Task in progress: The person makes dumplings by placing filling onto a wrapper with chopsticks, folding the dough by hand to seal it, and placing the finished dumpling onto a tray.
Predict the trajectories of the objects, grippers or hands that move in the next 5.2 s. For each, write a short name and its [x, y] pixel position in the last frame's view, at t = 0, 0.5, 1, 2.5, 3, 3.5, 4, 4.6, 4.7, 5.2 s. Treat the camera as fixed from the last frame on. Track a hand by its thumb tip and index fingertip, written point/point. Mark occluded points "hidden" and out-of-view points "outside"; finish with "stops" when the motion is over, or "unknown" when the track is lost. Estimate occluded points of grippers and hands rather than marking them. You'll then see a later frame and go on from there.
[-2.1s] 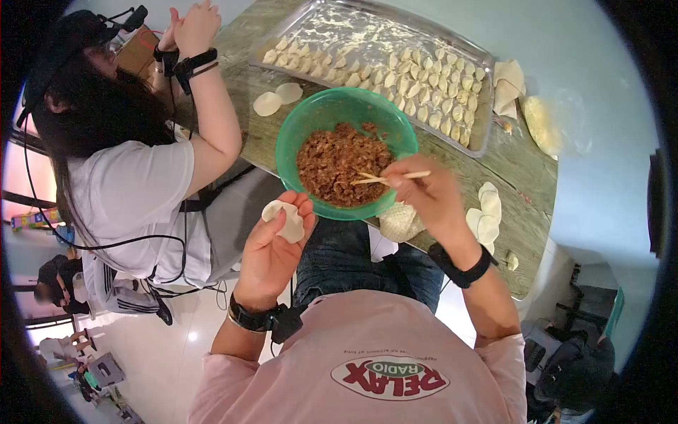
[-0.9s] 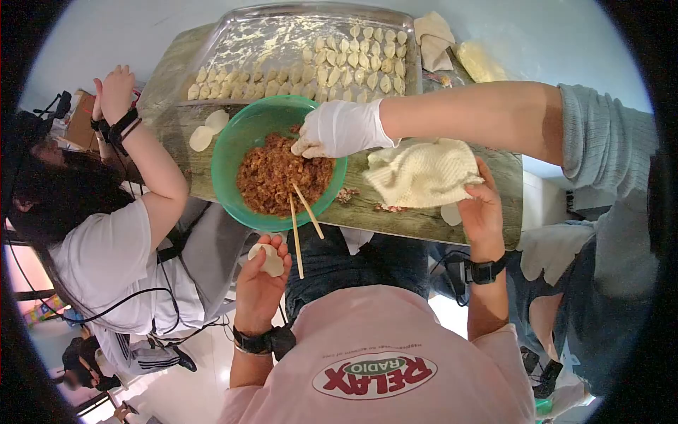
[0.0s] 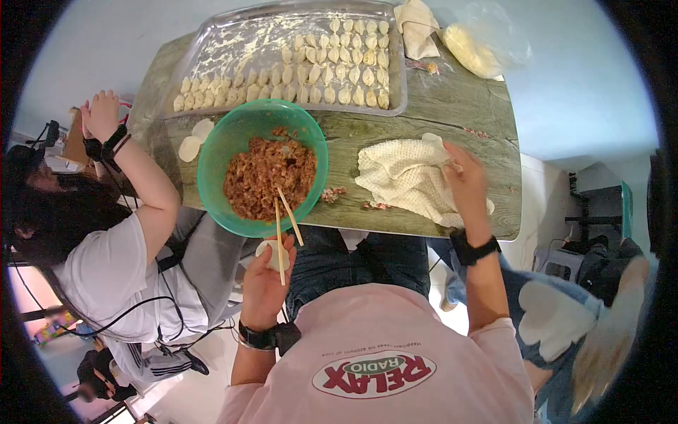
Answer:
wooden chopsticks: [285, 226] [285, 226] [278, 230] [320, 176] [333, 164] [337, 163] [333, 153] [338, 192] [341, 193] [348, 196]
dumpling wrapper: [273, 254] [263, 262] [255, 265] [243, 250] [242, 244] [244, 229] [238, 224] [267, 224] [268, 226] [274, 228]
cream knitted cloth: [411, 178] [410, 169] [351, 194] stops
left hand: [264, 247]/[274, 236] [249, 257]/[259, 244] [238, 265]/[248, 252] [230, 250]/[242, 236] [223, 245]/[241, 227] [222, 232]/[240, 213] [219, 227]/[236, 207] [237, 220]/[261, 201] [241, 222]/[265, 203] [245, 225]/[273, 208]
right hand: [448, 168]/[448, 146] [440, 139]/[446, 119] [279, 249]/[277, 235] [302, 169]/[300, 174] [333, 148]/[320, 156] [330, 150]/[322, 156] [340, 136]/[325, 143] [341, 170]/[330, 179] [346, 170]/[332, 178] [351, 170]/[341, 183]

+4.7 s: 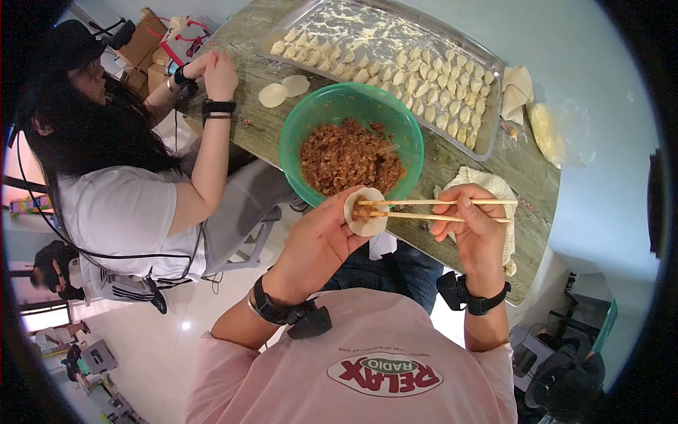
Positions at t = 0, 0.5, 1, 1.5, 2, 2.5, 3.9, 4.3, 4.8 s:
wooden chopsticks: [436, 210] [436, 214] [425, 208] [432, 186] [436, 184] [434, 215] [454, 198] [409, 200] [389, 180]
dumpling wrapper: [366, 211] [367, 215] [369, 215] [346, 215] [348, 215] [361, 216] [363, 210] [356, 211] [377, 238]
left hand: [342, 196]/[368, 187] [342, 200]/[371, 196] [337, 194]/[367, 193] [314, 191]/[350, 190] [312, 191]/[351, 189] [334, 193]/[371, 192] [339, 192]/[369, 188] [362, 246]/[359, 186] [374, 248]/[382, 219]
right hand: [465, 195]/[445, 196] [462, 196]/[444, 202] [464, 192]/[446, 196] [450, 178]/[436, 175] [457, 176]/[445, 176] [464, 197]/[445, 202] [487, 187]/[466, 188] [399, 203]/[398, 182] [411, 224]/[404, 200]

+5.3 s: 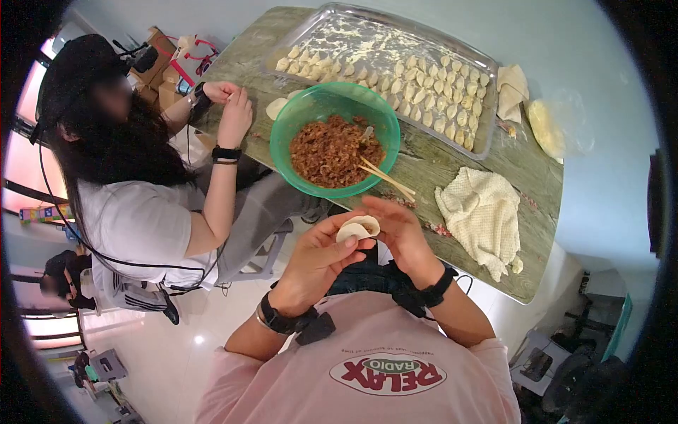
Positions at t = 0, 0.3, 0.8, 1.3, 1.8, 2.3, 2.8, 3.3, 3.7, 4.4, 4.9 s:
dumpling wrapper: [358, 229] [382, 225] [402, 235] [409, 238] [411, 238] [411, 243] [414, 245] [428, 243] [430, 248] [430, 251] [429, 254]
left hand: [353, 239]/[358, 214] [377, 230]/[384, 210] [403, 248]/[404, 223] [413, 247]/[414, 225] [414, 247]/[416, 226] [414, 253]/[416, 233] [415, 255]/[417, 235] [410, 250]/[411, 235] [412, 252]/[414, 239] [422, 250]/[420, 241] [423, 252]/[423, 245]
right hand: [376, 217]/[366, 198] [396, 241]/[393, 218] [416, 242]/[416, 230] [431, 240]/[429, 236] [428, 248]/[435, 237] [425, 248]/[432, 241] [431, 245]/[433, 238] [446, 241]/[441, 237] [446, 246]/[442, 242] [441, 253]/[441, 247] [433, 254]/[435, 247]

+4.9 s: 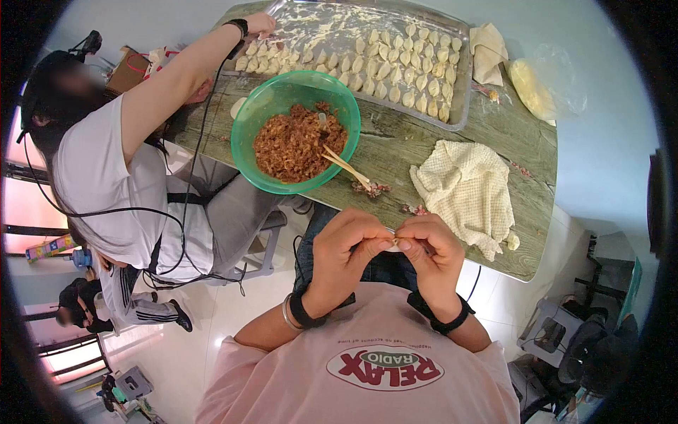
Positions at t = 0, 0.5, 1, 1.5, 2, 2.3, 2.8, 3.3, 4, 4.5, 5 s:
dumpling wrapper: [393, 243] [393, 243] [394, 240] [379, 215] [401, 226] [400, 240] [401, 226] [415, 233] [412, 238] [501, 188] [377, 13]
left hand: [387, 241]/[385, 233] [390, 245]/[410, 209] [383, 215]/[410, 209] [361, 189]/[401, 197] [389, 202]/[418, 210] [397, 213]/[425, 223] [385, 216]/[412, 208] [408, 242]/[409, 215] [407, 238]/[408, 227] [358, 241]/[360, 232] [325, 236]/[326, 229]
right hand: [398, 242]/[401, 233] [410, 235]/[405, 232] [405, 233]/[398, 225] [417, 206]/[412, 190] [409, 198]/[385, 202] [402, 210]/[386, 210] [413, 227]/[404, 186] [406, 243]/[408, 216] [398, 249]/[405, 223] [497, 211]/[487, 172] [375, 15]/[371, 12]

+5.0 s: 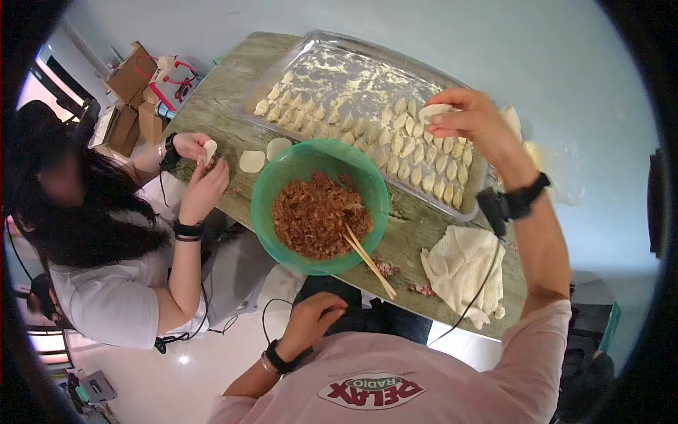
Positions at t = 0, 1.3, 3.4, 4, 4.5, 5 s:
dumpling wrapper: [435, 112] [371, 111] hidden hidden hidden hidden
left hand: [342, 313]/[343, 307] [295, 303]/[295, 295] [339, 236]/[340, 225] [339, 330]/[349, 317] [396, 349]/[408, 334] [442, 345]/[449, 334]
right hand: [436, 116]/[428, 106] [377, 106]/[374, 105] outside outside [505, 312]/[513, 303] [485, 319]/[491, 308]

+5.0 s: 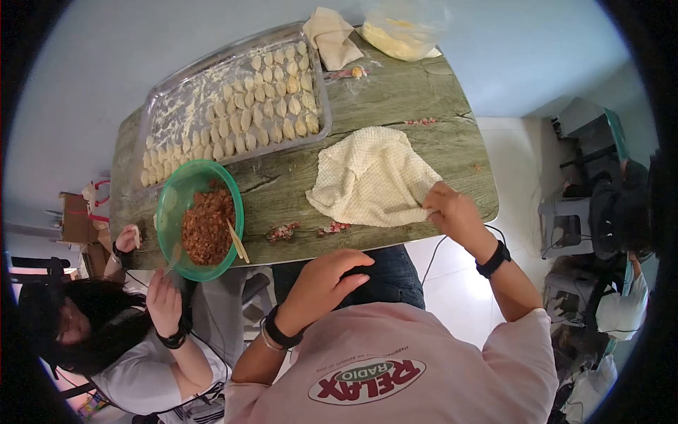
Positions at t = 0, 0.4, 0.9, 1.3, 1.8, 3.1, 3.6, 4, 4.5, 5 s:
wooden chopsticks: [237, 242] [237, 242] [237, 242] [237, 242] [237, 242] [237, 242] [219, 219] [217, 188] [234, 193] [231, 206]
cream knitted cloth: [374, 180] [371, 162] stops
dumpling wrapper: hidden hidden [400, 183] [397, 183] [395, 184] [275, 271] [246, 286] [233, 287] [230, 288] [227, 290]
left hand: [363, 278]/[368, 261] [369, 271]/[371, 254] [357, 274]/[359, 257] [349, 279]/[351, 264] [346, 281]/[347, 265] [260, 263]/[275, 249] [235, 282]/[247, 265] [221, 283]/[234, 264] [222, 285]/[230, 266] [217, 288]/[230, 270]
right hand: [430, 216]/[425, 200] [414, 189]/[413, 176] [411, 179]/[406, 162] [399, 189]/[403, 174] [399, 185]/[403, 175] [333, 225]/[312, 201] [208, 241]/[205, 233] [189, 206]/[198, 202] [208, 205]/[217, 209] [207, 213]/[214, 218]

